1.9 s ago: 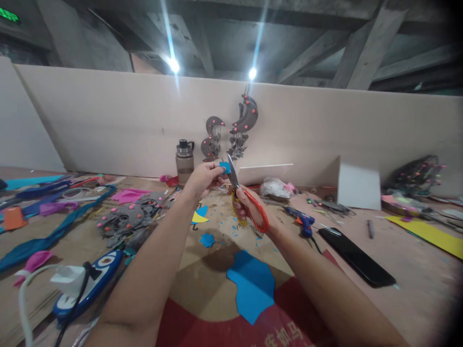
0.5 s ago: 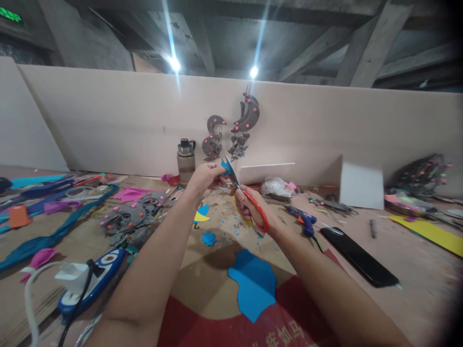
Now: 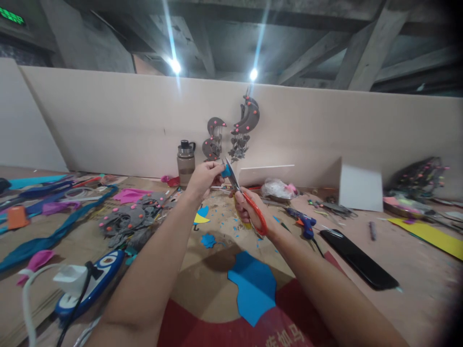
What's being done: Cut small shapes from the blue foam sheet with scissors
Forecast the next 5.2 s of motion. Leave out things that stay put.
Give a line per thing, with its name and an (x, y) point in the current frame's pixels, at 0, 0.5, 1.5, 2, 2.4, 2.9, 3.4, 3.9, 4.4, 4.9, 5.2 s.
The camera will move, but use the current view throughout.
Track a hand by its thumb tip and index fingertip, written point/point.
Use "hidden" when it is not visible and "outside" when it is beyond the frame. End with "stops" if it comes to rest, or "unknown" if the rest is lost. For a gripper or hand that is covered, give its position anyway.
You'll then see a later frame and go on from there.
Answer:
right hand: (233, 192)/(235, 199) (238, 189)/(233, 196) (240, 187)/(236, 195) (240, 186)/(235, 194) (238, 189)/(232, 196) (234, 191)/(233, 197) (233, 192)/(232, 197) (231, 193)/(234, 198) (234, 190)/(234, 197) stops

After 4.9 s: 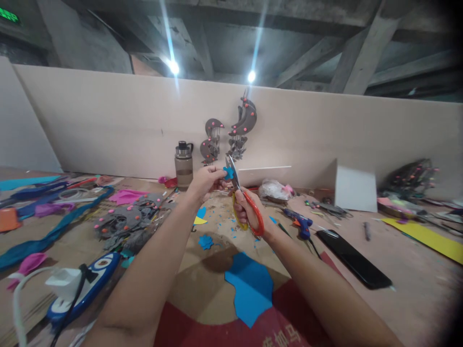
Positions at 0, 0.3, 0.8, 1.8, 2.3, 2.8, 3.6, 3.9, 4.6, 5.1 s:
red and yellow handled scissors: (243, 198) (243, 198) (240, 201) (233, 230) (235, 233) (233, 225) (281, 206) (294, 209) (324, 217) (332, 217)
small blue foam flower cutout: (228, 173) (228, 173) (222, 174) (208, 236) (207, 240) stops
left hand: (229, 173)/(224, 175) (229, 173)/(223, 176) (226, 172)/(218, 174) (207, 234)/(208, 228) (227, 226)/(225, 231) (260, 292)/(248, 266) (260, 286)/(247, 261) (261, 285)/(250, 262) (261, 284)/(251, 264) (263, 274)/(256, 270)
right hand: (233, 189)/(235, 197) (233, 190)/(235, 197) (231, 192)/(231, 202) (227, 230)/(235, 224) (233, 230)/(235, 223) (231, 229)/(233, 221) (270, 194)/(275, 201) unknown

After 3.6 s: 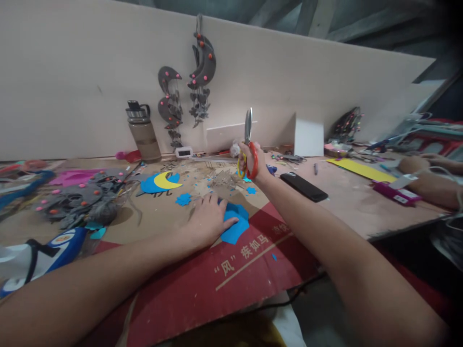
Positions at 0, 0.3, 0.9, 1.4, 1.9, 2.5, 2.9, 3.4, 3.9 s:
red and yellow handled scissors: (248, 152) (259, 152) (283, 152) (288, 153) (282, 155) (283, 155) (272, 159) (265, 160) (261, 162)
small blue foam piece: (251, 191) (251, 191) (251, 191) (251, 191) (252, 189) (256, 179) (221, 175) (192, 186) (187, 195)
left hand: (237, 219)/(225, 206) (237, 218)/(227, 207) (237, 218)/(228, 207) (238, 210)/(232, 210) (250, 193)/(250, 192) (251, 181)/(250, 180) (215, 177)/(215, 180) (188, 188)/(185, 189) (184, 196)/(184, 197)

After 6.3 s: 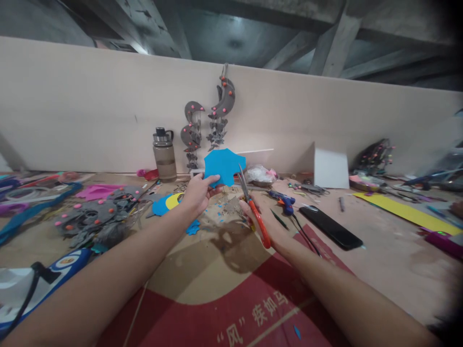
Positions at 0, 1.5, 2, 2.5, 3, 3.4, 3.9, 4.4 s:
large blue foam sheet: (224, 166) (233, 171) (233, 171) (231, 174) (228, 178) (229, 180) (228, 182) (230, 185)
left hand: (220, 177)/(215, 173) (224, 177)/(226, 177) (224, 177)/(226, 178) unknown

